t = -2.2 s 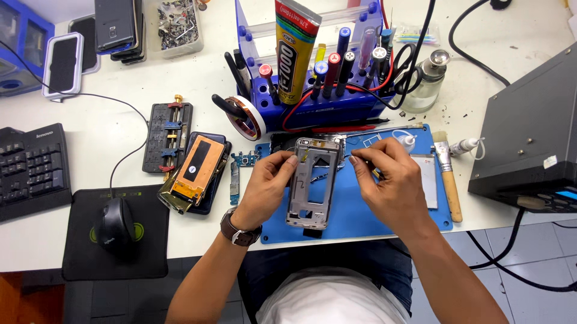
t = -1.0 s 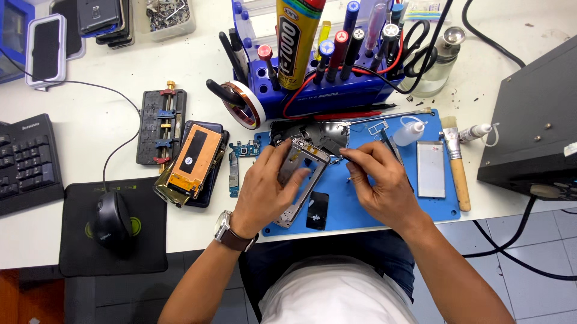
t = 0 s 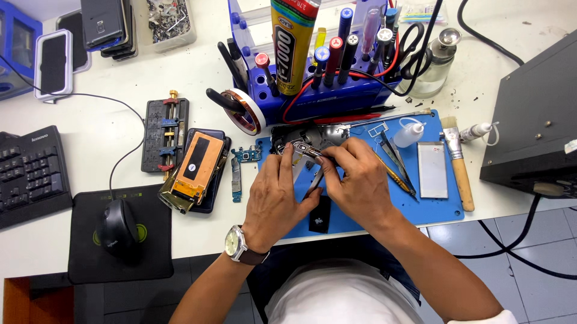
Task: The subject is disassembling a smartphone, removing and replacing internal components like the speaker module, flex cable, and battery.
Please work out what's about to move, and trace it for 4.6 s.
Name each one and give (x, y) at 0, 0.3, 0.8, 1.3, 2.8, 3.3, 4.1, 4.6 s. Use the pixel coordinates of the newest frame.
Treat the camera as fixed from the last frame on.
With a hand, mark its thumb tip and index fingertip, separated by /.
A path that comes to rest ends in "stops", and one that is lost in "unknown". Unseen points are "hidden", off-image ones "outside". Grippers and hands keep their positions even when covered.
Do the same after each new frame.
silver phone mid-frame: (304, 176) (303, 175) (301, 175) (300, 175) (302, 176) (303, 176) (295, 187) (293, 192)
thin black-handled blade tool: (335, 167) (332, 166) (327, 168) (326, 168) hidden hidden (323, 173) (320, 177)
left hand: (317, 190)/(291, 144) (314, 192)/(289, 144) (315, 191)/(289, 142) (314, 191)/(287, 143) (316, 191)/(289, 144) (317, 192)/(290, 144) (304, 203)/(283, 155) (303, 206)/(282, 159)
right hand: (320, 156)/(323, 156) (316, 156)/(321, 157) (316, 154)/(320, 157) (315, 154)/(317, 155) (322, 157)/(316, 150) (323, 150)/(320, 150) (326, 172)/(323, 170) (327, 180)/(322, 177)

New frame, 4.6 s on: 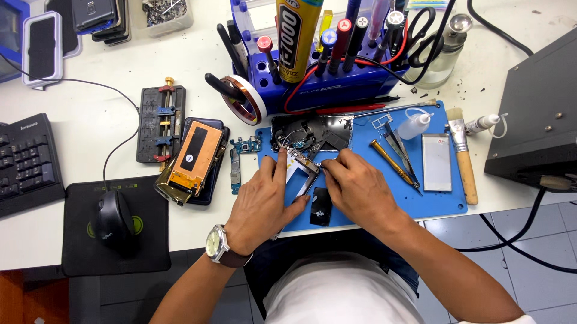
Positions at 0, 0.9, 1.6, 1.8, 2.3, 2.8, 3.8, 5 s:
silver phone mid-frame: (295, 183) (293, 185) (282, 182) (281, 184) (278, 185) (276, 184) (310, 199) (315, 199)
black rectangular film with white mark: (321, 207) (321, 207) (321, 207) (319, 206) (311, 213) (321, 189) (331, 147) (331, 147)
thin black-handled blade tool: (323, 168) hidden hidden hidden (384, 177) (372, 184) (348, 196) (351, 199)
left hand: (305, 198)/(284, 149) (307, 197)/(283, 151) (293, 196)/(267, 146) (292, 198)/(266, 149) (289, 199)/(263, 151) (289, 199)/(265, 152) (317, 221)/(320, 191) (324, 220)/(320, 190)
right hand: (329, 171)/(324, 168) (322, 170)/(318, 165) (322, 187)/(324, 173) (324, 217)/(325, 193) (322, 217)/(309, 194) (335, 184)/(327, 181) (344, 193)/(342, 191) (345, 200)/(348, 196)

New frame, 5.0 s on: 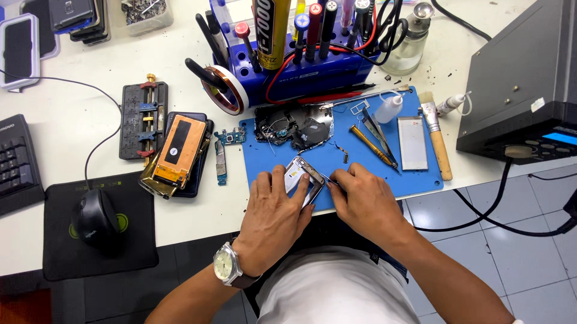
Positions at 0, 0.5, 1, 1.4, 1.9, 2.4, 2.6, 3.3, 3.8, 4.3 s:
thin black-handled blade tool: (335, 184) (332, 185) (328, 177) (328, 181) (323, 180) (323, 181) (323, 181) (322, 181) (331, 180) (337, 174)
right hand: (330, 185)/(333, 182) (330, 184)/(329, 182) (322, 175)/(320, 173) (320, 178)/(317, 173) (317, 178)/(318, 175) (319, 178)/(319, 175) (318, 180)/(319, 177) (317, 177)/(321, 181) (322, 174)/(320, 178) (326, 169)/(326, 173)

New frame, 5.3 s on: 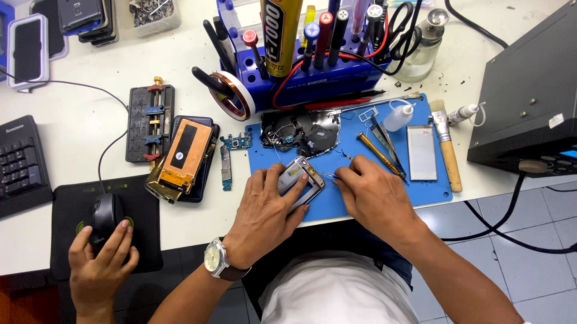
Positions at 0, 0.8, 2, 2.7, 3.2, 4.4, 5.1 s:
right hand: (339, 180)/(342, 184) (332, 182)/(333, 180) (331, 186)/(332, 187) (323, 178)/(324, 182) (328, 183)/(330, 188) stops

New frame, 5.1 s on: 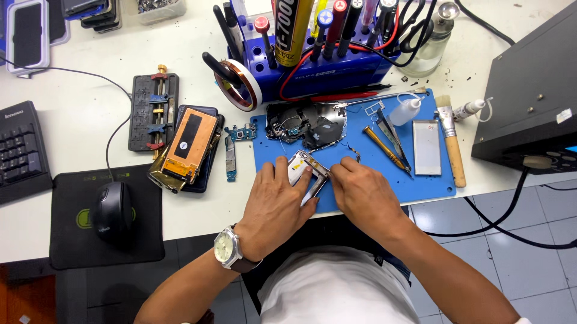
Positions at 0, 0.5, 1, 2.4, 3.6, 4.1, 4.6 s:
right hand: (333, 174)/(337, 183) (324, 168)/(326, 176) (324, 163)/(324, 168) (331, 173)/(332, 178) stops

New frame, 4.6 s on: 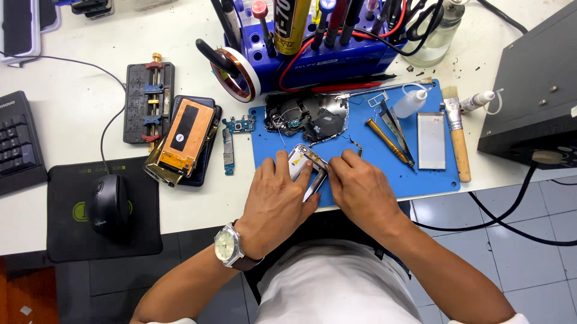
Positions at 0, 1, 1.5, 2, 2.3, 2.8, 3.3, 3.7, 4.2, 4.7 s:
right hand: (329, 166)/(333, 174) (328, 168)/(334, 175) (325, 165)/(329, 173) (329, 162)/(330, 164) (326, 167)/(328, 161) (328, 163)/(328, 165) (328, 162)/(329, 169) (324, 156)/(323, 161) (327, 165)/(329, 171) (328, 163)/(327, 170)

